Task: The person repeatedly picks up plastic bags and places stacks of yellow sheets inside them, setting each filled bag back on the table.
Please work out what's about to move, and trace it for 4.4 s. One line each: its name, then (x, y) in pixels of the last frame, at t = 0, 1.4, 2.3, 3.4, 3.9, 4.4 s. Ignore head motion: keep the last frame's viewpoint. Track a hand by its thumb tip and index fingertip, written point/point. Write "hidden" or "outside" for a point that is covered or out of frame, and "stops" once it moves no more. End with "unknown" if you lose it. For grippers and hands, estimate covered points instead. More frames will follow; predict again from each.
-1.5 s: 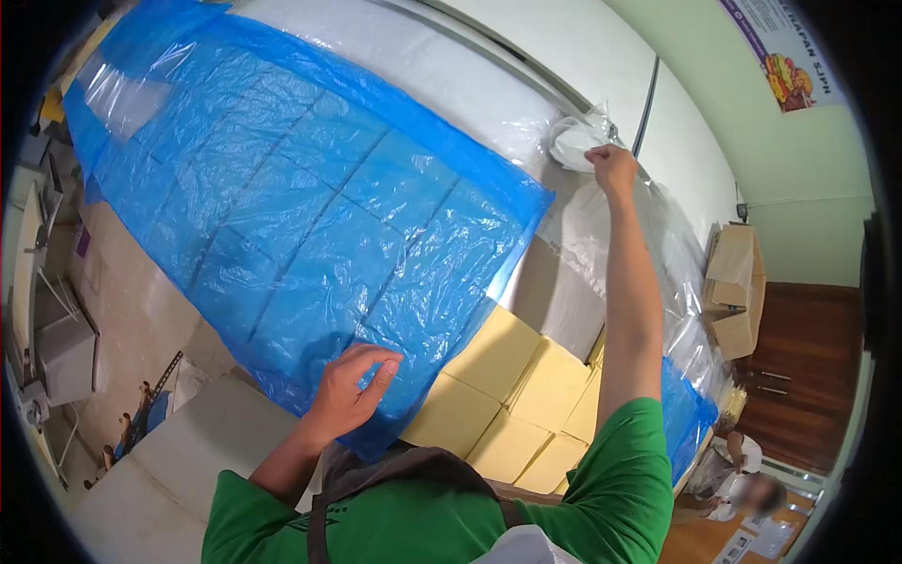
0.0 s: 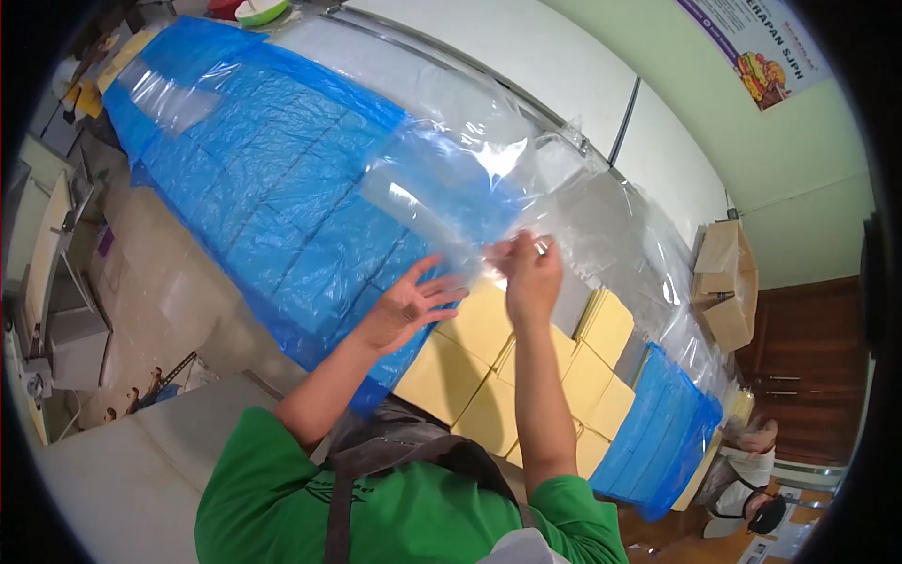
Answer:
clear plastic bag: (451, 197) (352, 240) (373, 229) (374, 258) (389, 274) (379, 282)
clear plastic bag: hidden hidden (253, 190) (308, 170) stops
left hand: (433, 291)/(445, 261) (256, 272)/(249, 280) (174, 144)/(178, 138) (322, 318)/(322, 309) (334, 362)/(337, 352) (371, 369)/(363, 368)
right hand: (522, 228)/(518, 238) (282, 289)/(295, 277) (393, 260)/(404, 243) (322, 336)/(347, 345) (315, 333)/(313, 309) (358, 299)/(362, 272)

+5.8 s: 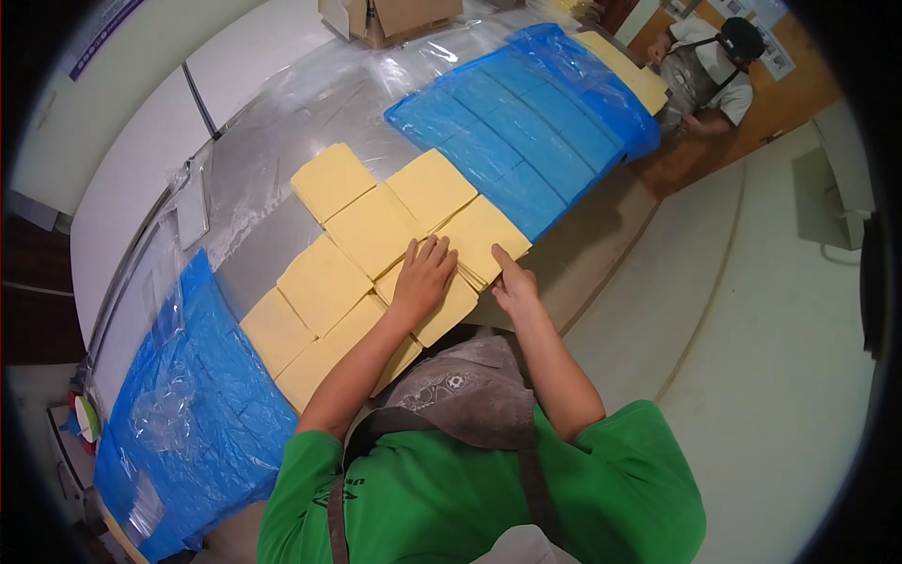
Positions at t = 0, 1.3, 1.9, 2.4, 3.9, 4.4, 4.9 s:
clear plastic bag: (169, 395) (169, 395) (169, 395) (169, 395) (167, 408) (185, 400) (210, 395)
stack of yellow sheets: (486, 237) (410, 268) (266, 428) (256, 463) (263, 456) (281, 435) (279, 428)
left hand: (454, 266)/(453, 249) (363, 246)/(379, 242) (266, 402)/(270, 373) (249, 447)/(245, 418) (141, 422)/(149, 445) (148, 447)/(146, 445) (168, 442)/(171, 434)
right hand: (494, 244)/(493, 249) (467, 252)/(460, 224) (297, 388)/(290, 357) (272, 358)/(255, 391) (297, 427)/(279, 410) (321, 412)/(299, 389) (321, 404)/(299, 377)

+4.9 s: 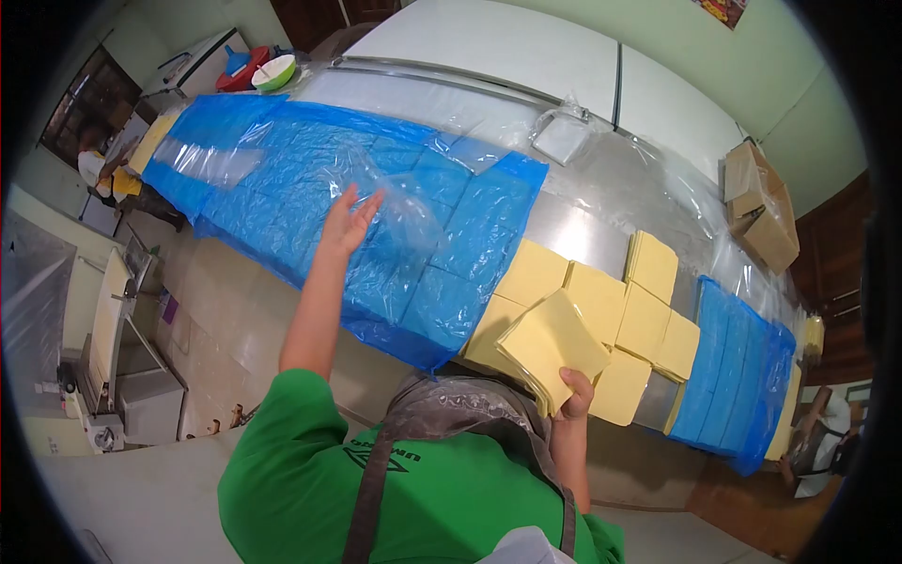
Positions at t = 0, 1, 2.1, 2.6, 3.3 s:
clear plastic bag: (397, 214) (473, 264) (477, 288) (519, 290) (534, 301)
stack of yellow sheets: (554, 350) (565, 371) (543, 318) (554, 320) (546, 309)
left hand: (366, 191)/(368, 190) (462, 235)/(473, 232) (536, 243)/(535, 250) (558, 337)/(554, 331) (603, 392)/(602, 390)
right hand: (565, 368)/(559, 334) (574, 389)/(572, 357) (554, 343)/(568, 293) (552, 338)/(550, 312) (560, 349)/(551, 330)

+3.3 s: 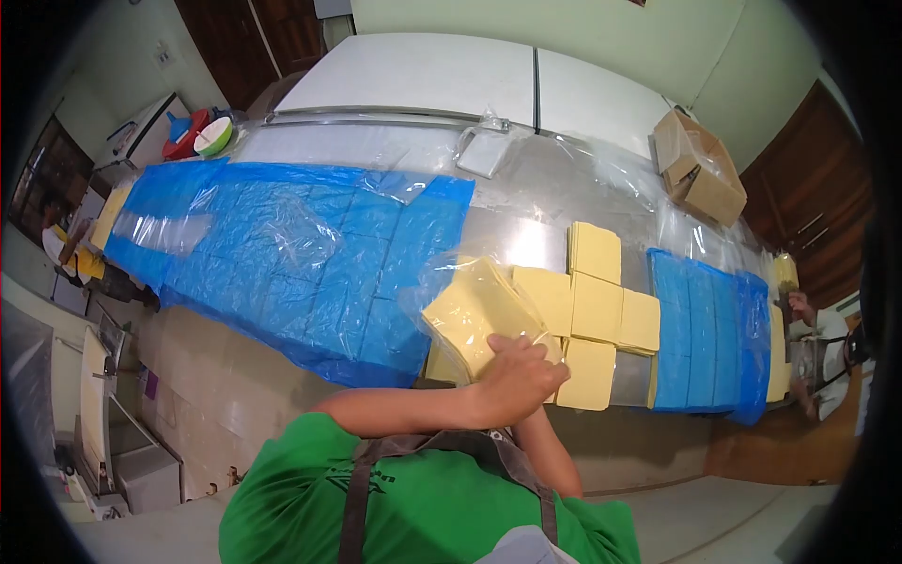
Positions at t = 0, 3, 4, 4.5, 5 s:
clear plastic bag: (476, 310) hidden (511, 211) stops
stack of yellow sheets: (482, 313) hidden (510, 202) stops
right hand: (504, 347)/(493, 332) (543, 438)/(531, 427) (519, 212)/(536, 188) (628, 351)/(634, 346) (597, 369)/(621, 367)

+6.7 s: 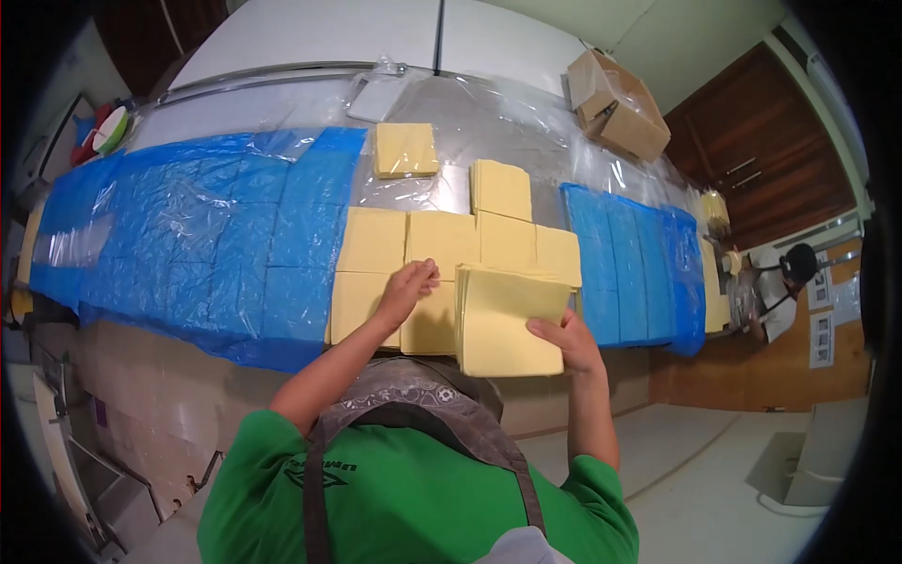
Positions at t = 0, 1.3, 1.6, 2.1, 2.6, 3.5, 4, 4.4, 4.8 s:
clear plastic bag: (190, 226) (190, 226) (209, 224) (268, 245) (316, 256) (378, 261) (371, 275) (412, 256) (357, 301)
stack of yellow sheets: (510, 321) (300, 345) (323, 317) (312, 244) (355, 271) (367, 262) (351, 265) (407, 240) (334, 264)
left hand: (431, 261)/(444, 270) (234, 262)/(227, 243) (217, 225)/(225, 203) (283, 171)/(278, 194) (343, 221)/(339, 220) (428, 312)/(452, 280) (463, 351)/(483, 323) (363, 277)/(364, 260) (322, 232)/(364, 207)
right hand: (529, 320)/(523, 294) (307, 354)/(303, 327) (329, 329)/(328, 299) (317, 259)/(319, 235) (361, 278)/(347, 268) (389, 277)/(377, 276) (376, 280)/(362, 281) (396, 275)/(402, 252) (340, 311)/(297, 257)

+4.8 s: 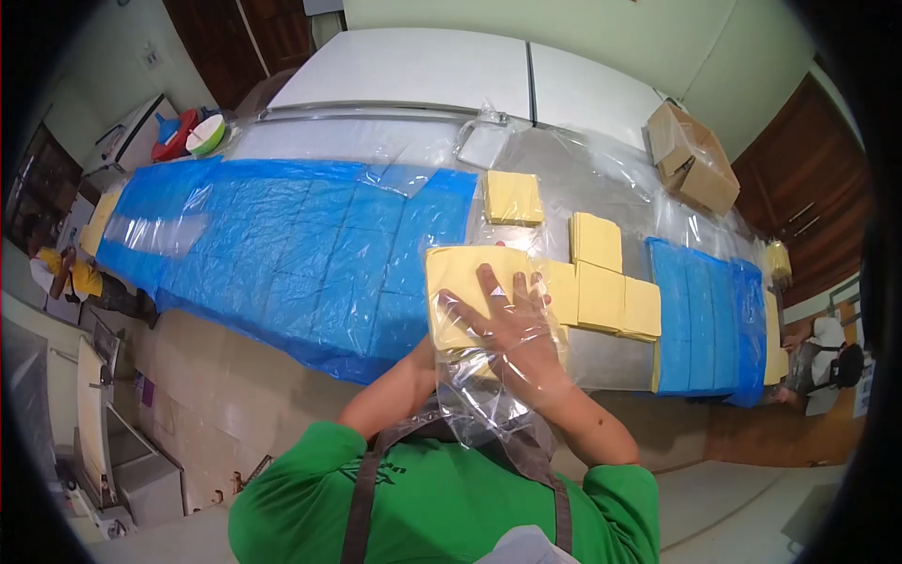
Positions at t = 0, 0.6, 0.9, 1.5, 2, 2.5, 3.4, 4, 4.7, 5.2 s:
clear plastic bag: (489, 331) (475, 333) (484, 334) (516, 271) (513, 204) stops
clear plastic bag: (396, 178) (396, 178) (396, 178) (396, 178) (396, 178) (397, 177) (368, 280) (368, 301) (358, 311) (357, 307)
stack of yellow sheets: (479, 296) (471, 313) (481, 312) (516, 249) (511, 191) stops
left hand: (474, 268)/(508, 251) (467, 278)/(503, 266) (469, 275)/(506, 268) (481, 206)/(505, 215) (491, 194)/(483, 183) (436, 169)/(422, 163) (342, 298)/(337, 296) (320, 306)/(330, 311) (320, 311)/(326, 309) (328, 309)/(335, 308)
right hand: (481, 337)/(455, 286) (443, 313)/(437, 271) (459, 349)/(455, 309) (538, 243)/(529, 242) (529, 196)/(534, 189) (536, 200)/(554, 186) (355, 290)/(361, 285) (325, 317)/(340, 320) (323, 325)/(340, 324) (321, 327)/(348, 317)

